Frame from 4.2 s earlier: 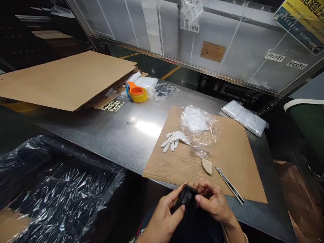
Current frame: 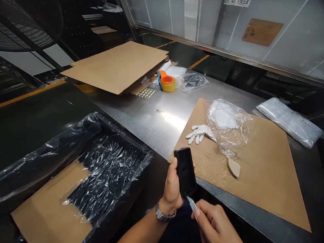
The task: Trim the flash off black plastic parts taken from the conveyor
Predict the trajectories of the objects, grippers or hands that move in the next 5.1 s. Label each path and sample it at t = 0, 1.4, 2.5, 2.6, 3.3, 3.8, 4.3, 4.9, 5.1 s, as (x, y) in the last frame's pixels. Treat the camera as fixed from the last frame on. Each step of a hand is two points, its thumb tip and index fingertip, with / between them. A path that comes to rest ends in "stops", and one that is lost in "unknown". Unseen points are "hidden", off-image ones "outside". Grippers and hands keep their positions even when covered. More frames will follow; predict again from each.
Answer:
black rectangular plastic part: (185, 173) (172, 173) (164, 178) (164, 179) (174, 171) (181, 175) (182, 176) (186, 177) (185, 177)
utility knife: (196, 212) (199, 206) (193, 210) (193, 210) (204, 198) (208, 205) (208, 206) (210, 204) (208, 204)
left hand: (176, 157)/(192, 163) (154, 168)/(166, 151) (147, 183)/(151, 158) (146, 185)/(150, 160) (159, 162)/(174, 155) (172, 159)/(186, 162) (170, 161)/(184, 156) (177, 159)/(192, 167) (178, 159)/(193, 166)
right hand: (192, 209)/(198, 227) (201, 209)/(196, 197) (196, 214)/(194, 201) (196, 213)/(194, 200) (205, 205)/(203, 188) (212, 211)/(207, 194) (212, 212)/(209, 196) (217, 209)/(213, 206) (213, 208)/(215, 215)

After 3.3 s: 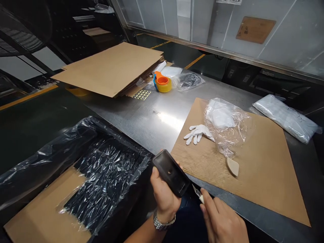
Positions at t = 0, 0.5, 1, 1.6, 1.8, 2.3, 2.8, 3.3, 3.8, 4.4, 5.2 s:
black rectangular plastic part: (172, 173) (179, 177) (179, 179) (183, 179) (183, 179) (184, 178) (185, 176) (192, 183) (202, 191) (208, 215) (204, 204)
utility knife: (203, 200) (207, 207) (207, 208) (209, 206) (207, 206) (206, 204) (207, 232) (250, 170) (255, 185) stops
left hand: (155, 165)/(171, 157) (169, 162)/(184, 164) (167, 164)/(182, 158) (174, 161)/(190, 169) (175, 161)/(190, 168) unknown
right hand: (204, 207)/(202, 190) (211, 213)/(206, 195) (211, 214)/(208, 197) (216, 211)/(212, 207) (212, 210)/(215, 217) (210, 208)/(214, 215) (200, 214)/(199, 242) (251, 173)/(250, 170) (198, 220)/(192, 210) (216, 181)/(210, 181) (209, 205)/(214, 175)

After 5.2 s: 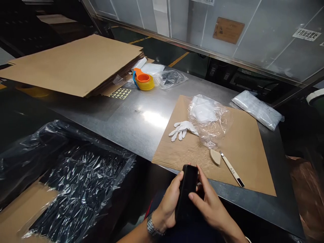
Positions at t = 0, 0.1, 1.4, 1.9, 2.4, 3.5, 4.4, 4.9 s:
black rectangular plastic part: (187, 192) (185, 189) (202, 191) (202, 191) (203, 192) (202, 195) stops
left hand: (185, 171)/(196, 174) (182, 169)/(194, 177) (198, 200)/(205, 182) (197, 206)/(206, 183) (196, 207)/(206, 183) (197, 206)/(205, 189) (197, 196)/(204, 189) (197, 201)/(204, 190)
right hand: (191, 193)/(197, 166) (190, 209)/(197, 170) (209, 170)/(205, 169) (208, 171)/(206, 169) (209, 172)/(208, 168) (208, 177)/(208, 170) stops

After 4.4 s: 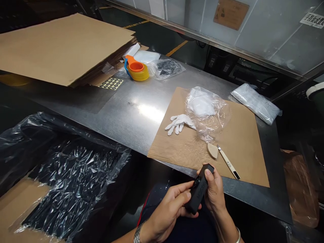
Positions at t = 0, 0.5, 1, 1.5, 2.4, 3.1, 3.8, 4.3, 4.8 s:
black rectangular plastic part: (199, 188) (199, 189) (199, 188) (198, 188) (198, 188) (190, 180) (194, 150) stops
left hand: (193, 191)/(200, 183) (193, 196)/(201, 184) (191, 192)/(199, 186) (194, 194)/(200, 185) (195, 188)/(202, 185) (188, 169)/(195, 163) (190, 145)/(188, 135) (199, 125)/(206, 118) (210, 117)/(213, 115)
right hand: (206, 170)/(204, 166) (205, 170)/(204, 166) (204, 168)/(203, 167) (203, 170)/(204, 169) (202, 169)/(202, 171) (198, 152)/(195, 161) (200, 112)/(201, 109) (209, 111)/(208, 109) (218, 107)/(216, 106)

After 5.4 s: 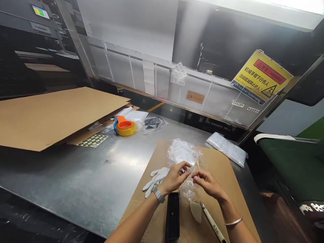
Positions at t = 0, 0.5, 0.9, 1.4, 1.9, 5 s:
black rectangular plastic part: (173, 216) (173, 216) (173, 216) (175, 219) outside hidden
small clear plastic bag: (190, 178) (183, 196) (171, 201) (160, 212) (166, 208) hidden
left hand: (190, 172)/(192, 168) (183, 196)/(180, 200) (169, 206)/(168, 196) (151, 212)/(156, 207) (155, 217)/(160, 211) unknown
right hand: (196, 177)/(193, 179) (181, 200)/(189, 205) (178, 201)/(179, 206) (179, 224)/(180, 230) outside (221, 202)/(217, 191)

